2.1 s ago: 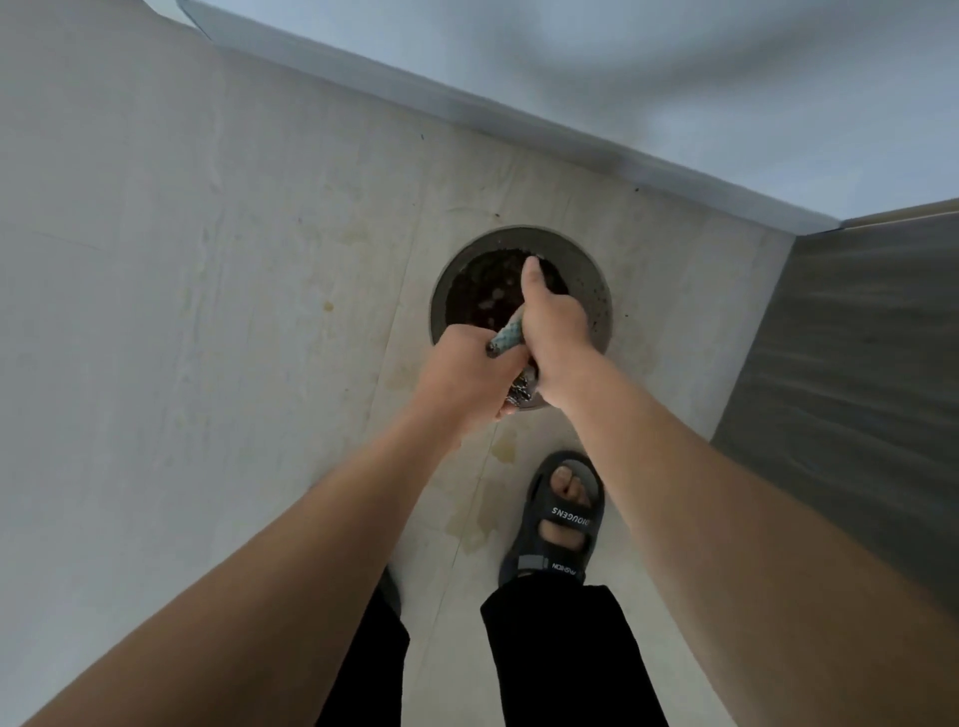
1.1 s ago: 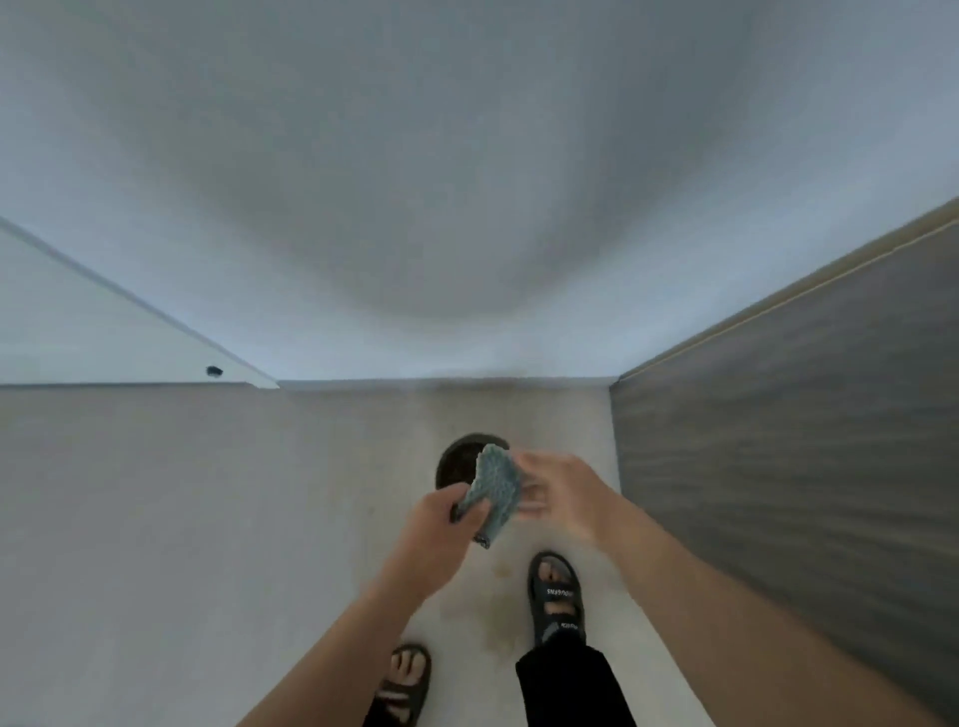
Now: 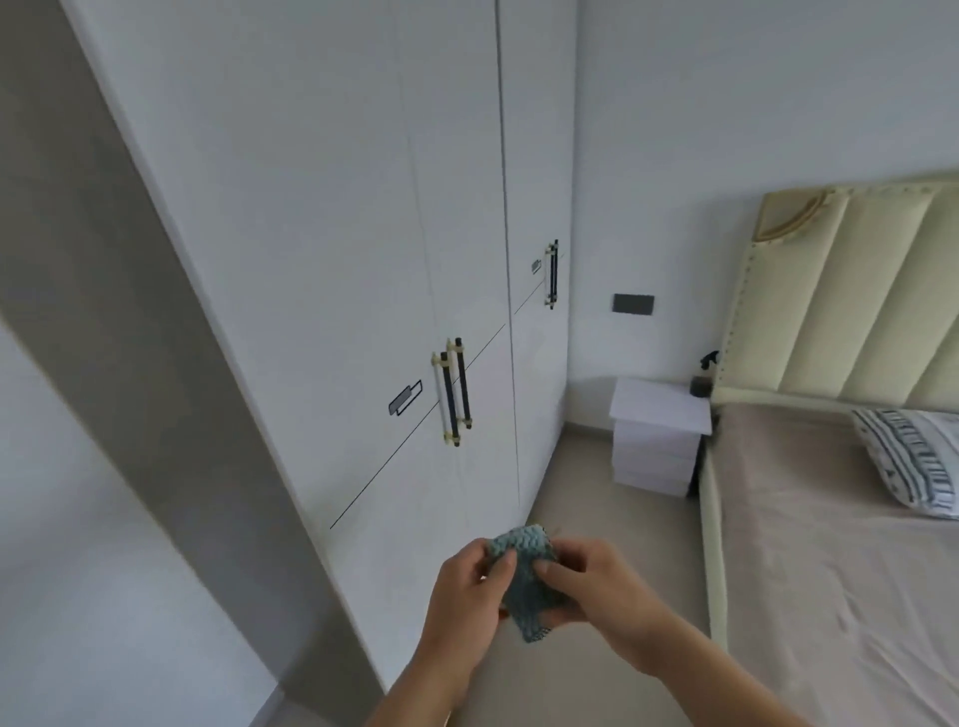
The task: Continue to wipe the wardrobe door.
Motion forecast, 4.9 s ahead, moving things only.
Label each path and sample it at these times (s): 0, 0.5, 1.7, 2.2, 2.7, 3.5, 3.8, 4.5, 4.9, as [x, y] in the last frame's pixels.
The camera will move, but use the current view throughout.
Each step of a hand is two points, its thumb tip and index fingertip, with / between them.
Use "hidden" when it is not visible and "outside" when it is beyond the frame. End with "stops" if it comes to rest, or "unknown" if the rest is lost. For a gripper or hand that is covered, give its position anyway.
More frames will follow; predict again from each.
blue-green rag: [524, 580] [602, 413] [556, 332] [551, 354] [576, 365] [557, 316] [546, 317] [545, 314] [539, 322]
left hand: [514, 543]/[523, 558] [591, 395]/[598, 394] [552, 335]/[550, 330] [548, 355]/[542, 352] [567, 375]/[552, 373] [511, 340]/[504, 327] stops
right hand: [539, 565]/[529, 571] [602, 398]/[594, 399] [556, 333]/[557, 335] [550, 355]/[550, 356] [573, 359]/[571, 359] [559, 316]/[558, 315] [546, 321]/[544, 317] [548, 320]/[543, 315] [543, 327]/[539, 320]

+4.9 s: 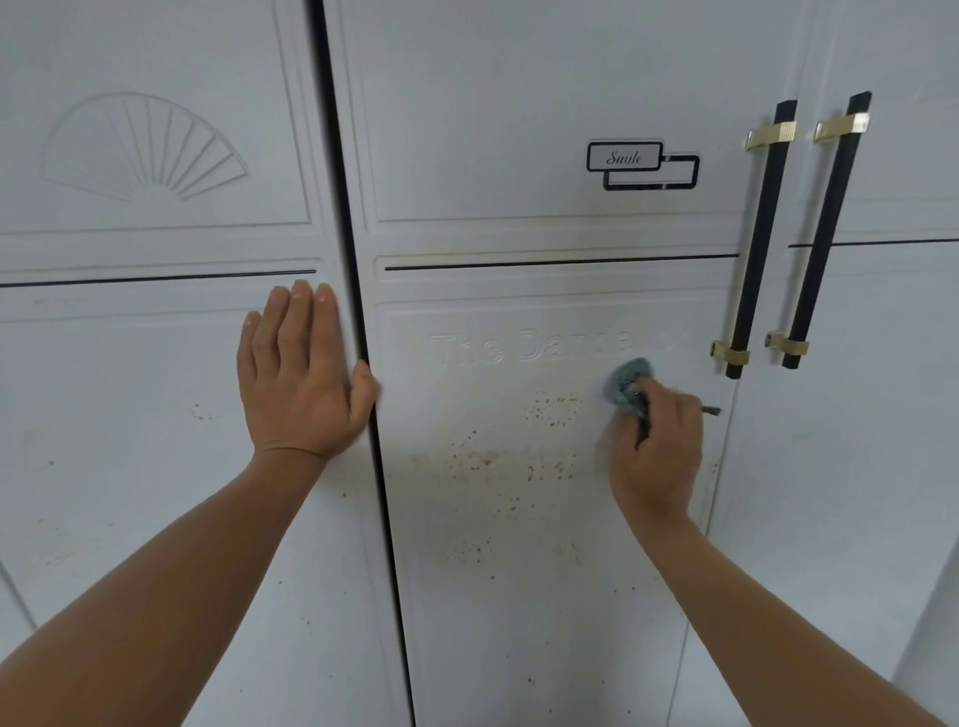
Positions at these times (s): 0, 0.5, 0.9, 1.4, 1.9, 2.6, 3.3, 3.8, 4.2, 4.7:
blue-green rag: [631, 387] [565, 404] [577, 372] [501, 416] [450, 419] [393, 467] [413, 487] [443, 472] [479, 440] [506, 439]
right hand: [636, 408]/[641, 382] [581, 417]/[574, 395] [587, 391]/[583, 369] [527, 422]/[513, 404] [476, 429]/[459, 412] [423, 465]/[404, 461] [446, 476]/[432, 478] [479, 460]/[458, 463] [507, 437]/[490, 434] [541, 438]/[521, 435]

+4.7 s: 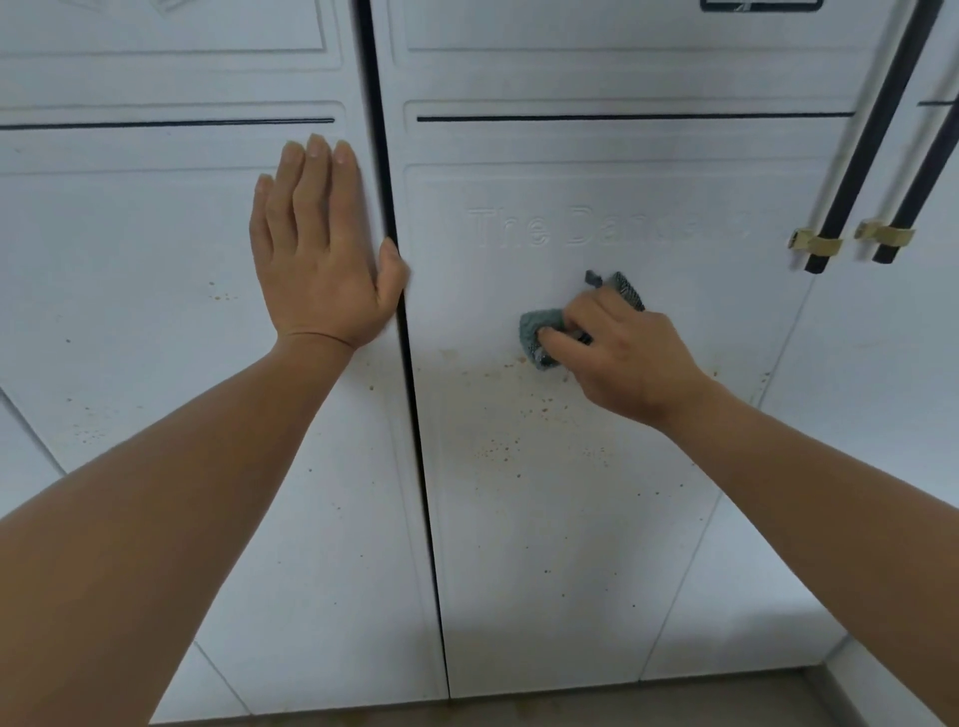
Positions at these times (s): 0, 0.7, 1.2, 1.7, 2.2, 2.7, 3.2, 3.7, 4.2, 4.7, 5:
blue-green rag: [544, 336] [600, 329] [611, 353] [668, 348] [730, 350] [776, 355] [694, 373] [634, 375] [620, 371] [651, 370] [609, 376]
left hand: [372, 230]/[319, 147] [372, 231]/[321, 147] [371, 232]/[322, 147] [373, 231]/[323, 145] [371, 235]/[326, 154] [369, 382]/[327, 327] [366, 385]/[325, 333] stops
right hand: [583, 335]/[560, 332] [633, 338]/[612, 324] [645, 354]/[628, 345] [692, 361]/[683, 344] [746, 377]/[740, 341] [776, 375]/[783, 351] [702, 399]/[702, 369] [654, 393]/[643, 369] [643, 383]/[636, 358] [661, 390]/[655, 364] [627, 388]/[618, 368]

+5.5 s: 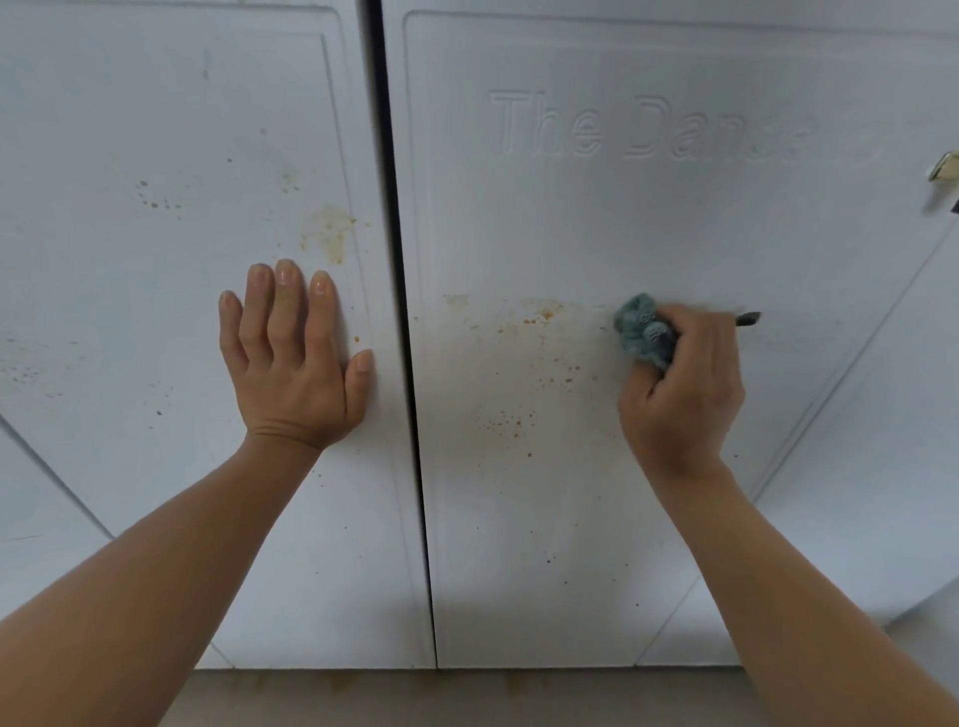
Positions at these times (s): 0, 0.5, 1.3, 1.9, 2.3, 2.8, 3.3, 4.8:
blue-green rag: [644, 331] [615, 334] [588, 342] [531, 349] [533, 331] [458, 298] [414, 380] [561, 375]
right hand: [668, 344]/[658, 320] [639, 354]/[625, 318] [615, 348]/[606, 326] [560, 351]/[540, 329] [566, 328]/[541, 308] [480, 272]/[472, 274] [433, 357]/[430, 353] [597, 359]/[579, 351]

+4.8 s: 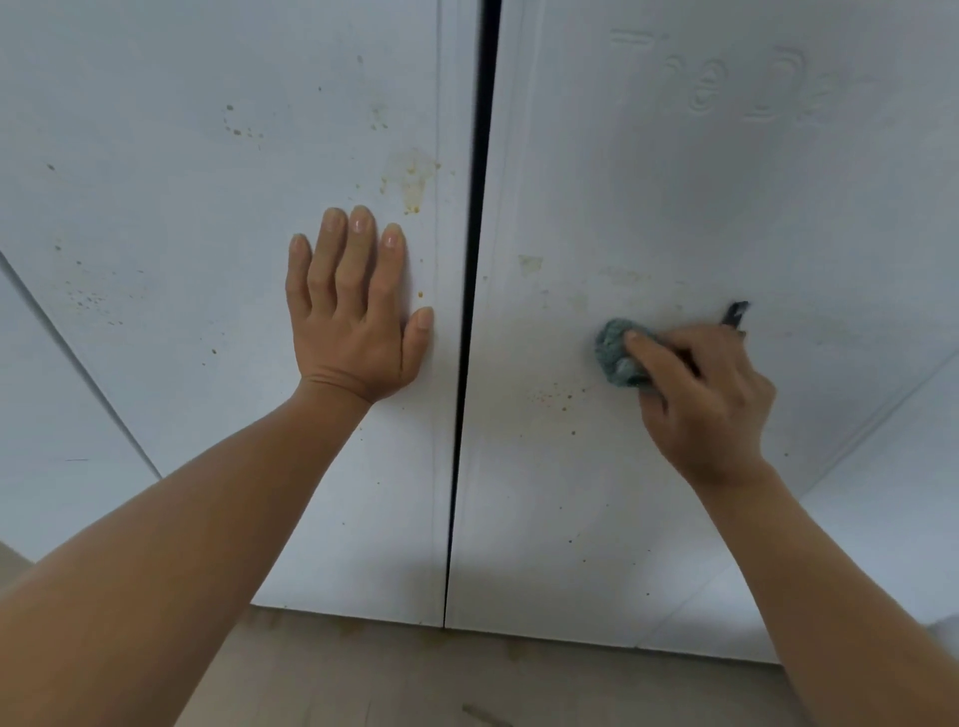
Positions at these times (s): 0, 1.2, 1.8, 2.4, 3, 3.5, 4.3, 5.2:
blue-green rag: [623, 352] [789, 367] [878, 407] [851, 418] [805, 412] [710, 412] [676, 393] [573, 393]
right hand: [665, 338]/[646, 329] [818, 386]/[808, 363] [864, 427]/[886, 398] [836, 433]/[854, 412] [796, 431]/[807, 405] [732, 435]/[736, 397] [691, 411]/[693, 377] [603, 405]/[596, 374]

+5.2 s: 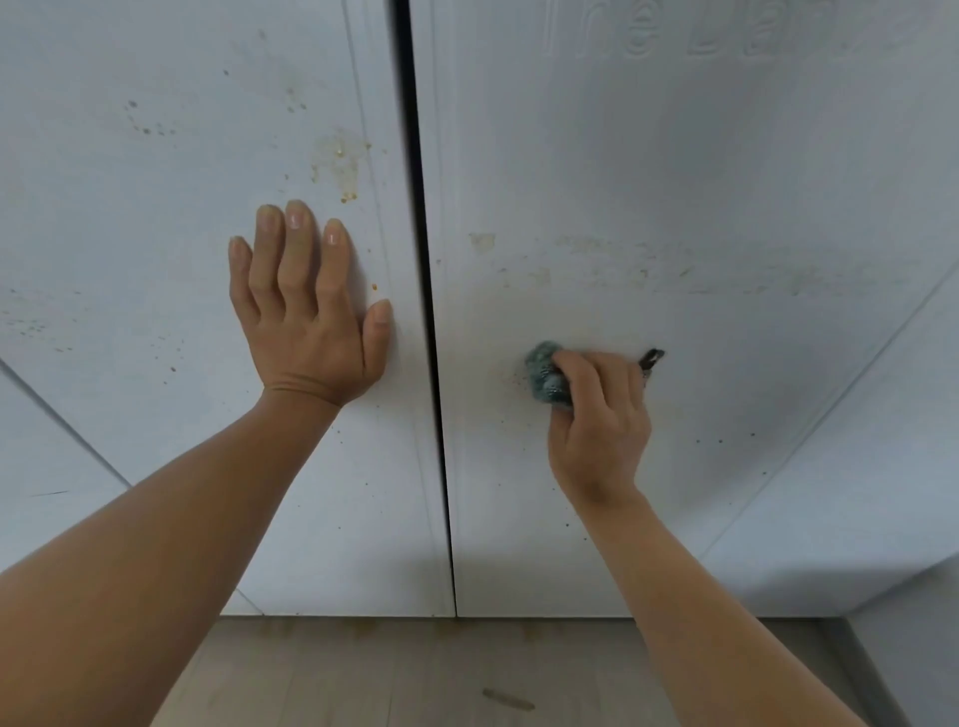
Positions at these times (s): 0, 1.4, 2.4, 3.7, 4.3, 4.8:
blue-green rag: [548, 373] [450, 415] [472, 350] [485, 416] [550, 403] [594, 409]
left hand: [369, 288]/[317, 218] [368, 288]/[320, 218] [413, 368]/[355, 293] [432, 386]/[363, 324] [442, 418]/[379, 377] [438, 431]/[382, 393]
right hand: [580, 382]/[569, 350] [455, 390]/[448, 394] [498, 332]/[482, 326] [505, 401]/[494, 405] [582, 386]/[564, 383] [625, 405]/[605, 390]

